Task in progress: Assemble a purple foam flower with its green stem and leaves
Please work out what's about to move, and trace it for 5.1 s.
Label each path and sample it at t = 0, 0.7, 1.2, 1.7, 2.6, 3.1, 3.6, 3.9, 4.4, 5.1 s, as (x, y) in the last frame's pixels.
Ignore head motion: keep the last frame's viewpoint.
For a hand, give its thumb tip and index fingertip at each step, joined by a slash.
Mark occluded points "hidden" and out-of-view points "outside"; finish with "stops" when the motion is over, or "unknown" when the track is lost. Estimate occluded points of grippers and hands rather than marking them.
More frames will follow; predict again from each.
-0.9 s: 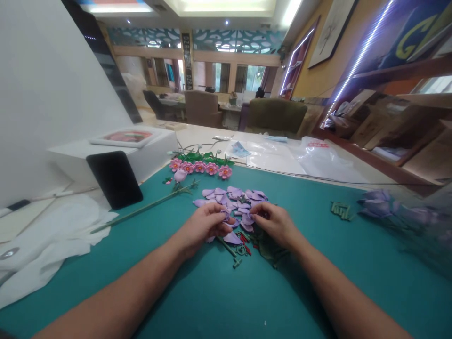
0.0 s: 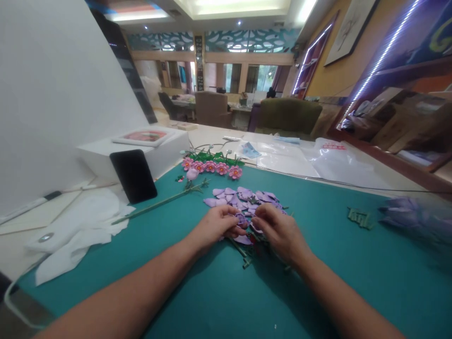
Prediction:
purple flower head on a round hub: (240, 218) (244, 219) (245, 221) (246, 221) (237, 212) (228, 201) (230, 203) (237, 213) stops
purple petal: hidden hidden hidden hidden hidden hidden hidden hidden (259, 212) (246, 218)
left hand: (244, 220)/(242, 216) (245, 222)/(249, 221) (244, 222)/(253, 221) (246, 230)/(255, 222) (247, 214)/(239, 212) (232, 199)/(228, 196) (233, 201)/(233, 200) (242, 210)/(241, 208) (246, 223)/(247, 213) (241, 224)/(246, 210)
right hand: (254, 219)/(255, 221) (249, 224)/(247, 222) (249, 224)/(247, 226) (250, 224)/(250, 226) (257, 213)/(251, 210) (282, 204)/(276, 202) (260, 217)/(252, 209) (256, 220)/(252, 216) (265, 214)/(258, 213) (250, 224)/(244, 219)

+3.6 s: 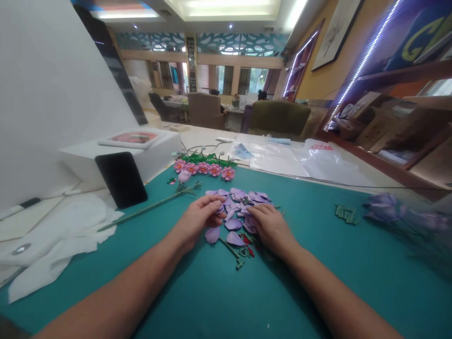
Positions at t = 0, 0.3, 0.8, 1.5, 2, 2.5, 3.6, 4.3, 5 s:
purple flower head on a round hub: (222, 204) (229, 215) (230, 217) (230, 217) (231, 218) (231, 219) (226, 212) (229, 215) (229, 216)
purple petal: hidden hidden (251, 213) (238, 220) (241, 219) (241, 221) hidden hidden hidden
left hand: (225, 202)/(225, 202) (234, 211)/(233, 209) (238, 225)/(239, 214) (233, 225)/(239, 211) (234, 225)/(238, 212) (234, 227)/(238, 213) (234, 220)/(234, 206) (233, 223)/(236, 209) (232, 226)/(238, 213)
right hand: (253, 218)/(245, 210) (249, 221)/(245, 217) (257, 214)/(251, 213) (242, 225)/(236, 220) (244, 221)/(243, 224) (243, 223)/(241, 224) (270, 212)/(265, 213) (265, 218)/(264, 223) (259, 216)/(255, 215)

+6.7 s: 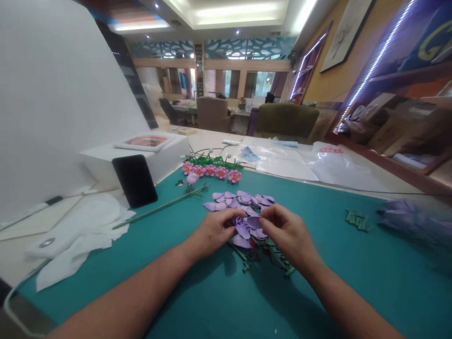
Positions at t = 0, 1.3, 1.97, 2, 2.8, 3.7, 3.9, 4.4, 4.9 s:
purple flower head on a round hub: (239, 222) (241, 223) (239, 221) (238, 220) (228, 206) (234, 215) (237, 218) (239, 221) (241, 226)
purple petal: (254, 222) (254, 223) (250, 223) (249, 222) (239, 210) (243, 225) (245, 228) (246, 233) (246, 238)
left hand: (233, 230)/(247, 219) (235, 231)/(248, 221) (237, 227)/(245, 214) (236, 225)/(245, 214) (237, 214)/(238, 203) (238, 223)/(243, 214) (240, 226)/(245, 217) (238, 227)/(247, 222) (239, 228)/(248, 225)
right hand: (259, 220)/(260, 222) (259, 221)/(263, 227) (255, 219)/(257, 222) (256, 218)/(257, 222) (258, 219)/(252, 215) (261, 217)/(260, 218) (260, 220)/(258, 213) (262, 218)/(261, 221) (259, 220)/(261, 225)

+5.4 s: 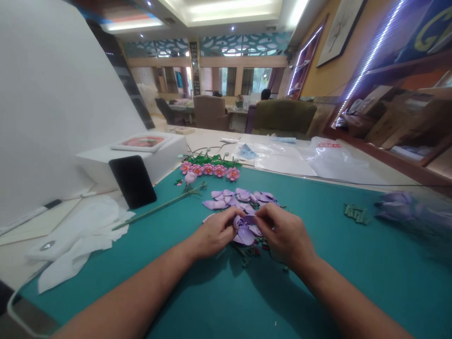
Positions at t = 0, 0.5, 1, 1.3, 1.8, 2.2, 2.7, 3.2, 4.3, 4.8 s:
purple flower head on a round hub: (240, 224) (240, 225) (240, 225) (229, 206) (233, 209) (234, 214) (233, 212) (237, 216) stops
purple petal: (245, 236) (245, 237) (246, 238) (236, 217) (240, 222) (243, 225) (240, 224) hidden hidden hidden
purple petal: (249, 219) (250, 220) (250, 220) (240, 201) (244, 204) (246, 208) (244, 206) hidden hidden hidden
purple petal: hidden hidden hidden hidden hidden hidden (264, 208) (245, 218) stops
left hand: (238, 226)/(248, 224) (238, 227)/(249, 225) (239, 229)/(249, 226) (235, 213)/(237, 208) (241, 217)/(241, 211) (240, 221)/(242, 212) (236, 218)/(242, 209) (234, 219)/(243, 208) stops
right hand: (257, 216)/(258, 223) (256, 217)/(257, 223) (256, 217)/(255, 223) (258, 211)/(252, 213) (251, 224)/(249, 227) (253, 220)/(250, 219) (263, 210)/(265, 208) (253, 221)/(248, 218) (251, 220)/(246, 225) (252, 220)/(248, 227)

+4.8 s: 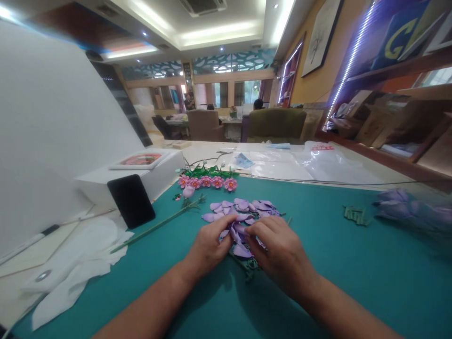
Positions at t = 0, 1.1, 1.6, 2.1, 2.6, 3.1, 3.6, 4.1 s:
left hand: (230, 233)/(241, 217) (231, 233)/(240, 218) (233, 235)/(242, 220) (234, 235)/(242, 221) (234, 237)/(241, 221) (236, 233)/(239, 218) (244, 232)/(240, 220) (245, 233)/(243, 221)
right hand: (251, 233)/(247, 240) (248, 234)/(244, 235) (236, 248)/(246, 208) (243, 240)/(244, 215) (244, 238)/(242, 218) (244, 238)/(243, 211) (250, 230)/(244, 213) (250, 229)/(242, 222)

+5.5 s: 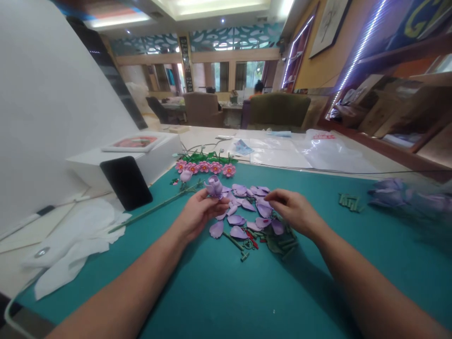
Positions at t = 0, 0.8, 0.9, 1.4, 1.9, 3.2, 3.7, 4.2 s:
purple flower head on a round hub: (215, 188) (218, 189) (220, 190) (224, 194) (225, 198) (233, 202) (233, 202) (222, 193)
purple petal: (263, 209) (260, 207) (257, 209) (249, 207) (246, 215) (237, 218) (235, 219) (228, 208)
left hand: (222, 200)/(221, 193) (225, 203)/(226, 197) (225, 204)/(227, 199) (229, 205)/(231, 201) (233, 202)/(230, 200) (239, 207)/(242, 207) (240, 208)/(242, 207) (230, 205)/(231, 199)
right hand: (271, 203)/(264, 203) (260, 211)/(262, 214) (260, 208)/(264, 212) (252, 209)/(253, 207) (250, 217)/(247, 217) (247, 220)/(242, 225) (243, 221)/(240, 228) (272, 207)/(269, 212)

